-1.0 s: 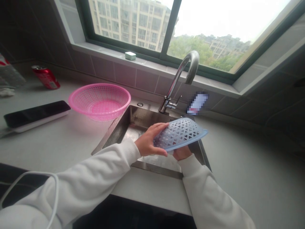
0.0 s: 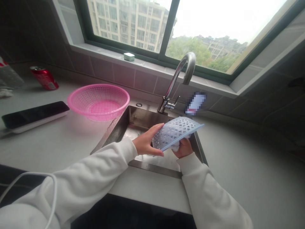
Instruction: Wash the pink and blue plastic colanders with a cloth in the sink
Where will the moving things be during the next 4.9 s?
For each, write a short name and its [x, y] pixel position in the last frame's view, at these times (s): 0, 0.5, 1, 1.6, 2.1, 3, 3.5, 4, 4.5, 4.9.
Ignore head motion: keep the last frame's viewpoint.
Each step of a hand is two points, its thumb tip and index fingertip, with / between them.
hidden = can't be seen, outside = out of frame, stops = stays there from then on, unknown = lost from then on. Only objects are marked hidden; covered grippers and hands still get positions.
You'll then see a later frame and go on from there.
blue plastic colander: [177, 133] [177, 133] [176, 132] [176, 134] [171, 136] [171, 133] stops
left hand: [164, 157]/[164, 123] [165, 158]/[165, 121] [166, 152]/[165, 122] [165, 152]/[166, 122] [165, 147]/[167, 123] [165, 149]/[164, 120] [164, 149]/[165, 121] [165, 149]/[163, 120] [165, 147]/[162, 120] [165, 145]/[162, 120]
right hand: [176, 134]/[173, 127] [171, 132]/[167, 125] [174, 133]/[172, 126] [176, 132]/[175, 126] [173, 134]/[174, 128] [170, 134]/[171, 126] [169, 134]/[171, 126] [172, 133]/[173, 126] [174, 132]/[175, 125] [175, 132]/[175, 125]

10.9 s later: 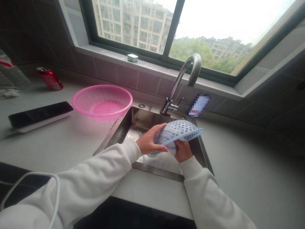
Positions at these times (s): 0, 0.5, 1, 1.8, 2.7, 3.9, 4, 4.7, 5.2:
white cloth: [172, 146] [172, 144] [172, 144] [175, 145] [174, 150] [178, 145] [179, 143] [179, 146] [178, 147]
left hand: [168, 151]/[166, 123] [168, 148]/[165, 123] [168, 148]/[166, 123] [168, 150]/[165, 123] [169, 155]/[169, 124] [167, 148]/[164, 122] [166, 146]/[165, 122] [168, 148]/[170, 130] [168, 149]/[170, 130]
right hand: [172, 136]/[174, 131] [172, 136]/[174, 130] [172, 137]/[175, 130] [175, 134]/[176, 130] [172, 136]/[170, 130] [175, 141]/[179, 133] [177, 143]/[181, 133] [180, 133]/[177, 127] [180, 132]/[176, 126]

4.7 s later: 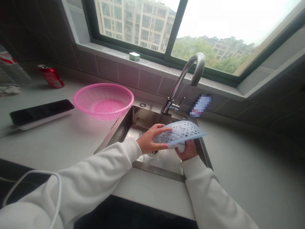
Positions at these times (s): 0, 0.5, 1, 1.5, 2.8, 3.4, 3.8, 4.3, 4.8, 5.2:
left hand: [169, 148]/[172, 130] [170, 149]/[172, 130] [169, 150]/[172, 131] [170, 151]/[170, 124] [168, 150]/[170, 125] [169, 154]/[167, 121] [168, 156]/[166, 120] [169, 157]/[168, 121] [168, 158]/[167, 120] [168, 147]/[168, 122]
right hand: [181, 133]/[178, 127] [181, 132]/[177, 126] [183, 132]/[179, 128] [177, 134]/[176, 129] [178, 141]/[184, 133] [178, 134]/[177, 128] [182, 133]/[178, 130] [182, 134]/[178, 130] [179, 134]/[175, 129] [184, 137]/[181, 132]

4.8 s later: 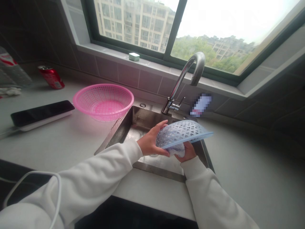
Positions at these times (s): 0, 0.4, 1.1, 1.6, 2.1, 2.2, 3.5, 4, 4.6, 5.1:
white cloth: [178, 150] [182, 145] [178, 149] [180, 147] [180, 147] [173, 149] [181, 142] [179, 144] [176, 145] [176, 146]
left hand: [169, 158]/[167, 120] [168, 147]/[168, 122] [170, 155]/[172, 127] [169, 154]/[172, 127] [170, 154]/[172, 126] [170, 155]/[173, 127] [170, 150]/[169, 125] [169, 154]/[168, 124] stops
right hand: [179, 135]/[175, 129] [184, 138]/[181, 132] [180, 135]/[177, 130] [182, 135]/[179, 130] [182, 136]/[182, 130] [172, 142]/[177, 131] [184, 134]/[186, 128] [181, 133]/[183, 128] [178, 135]/[180, 128] [177, 135]/[179, 127]

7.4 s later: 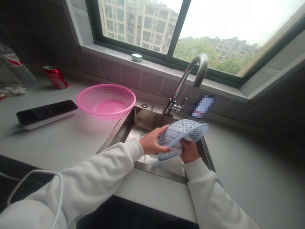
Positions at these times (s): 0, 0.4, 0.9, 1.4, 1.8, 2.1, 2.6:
right hand: [181, 134]/[182, 128] [179, 135]/[182, 129] [178, 135]/[181, 128] [177, 136]/[180, 128] [172, 139]/[178, 131] [184, 133]/[185, 127] [174, 138]/[178, 131]

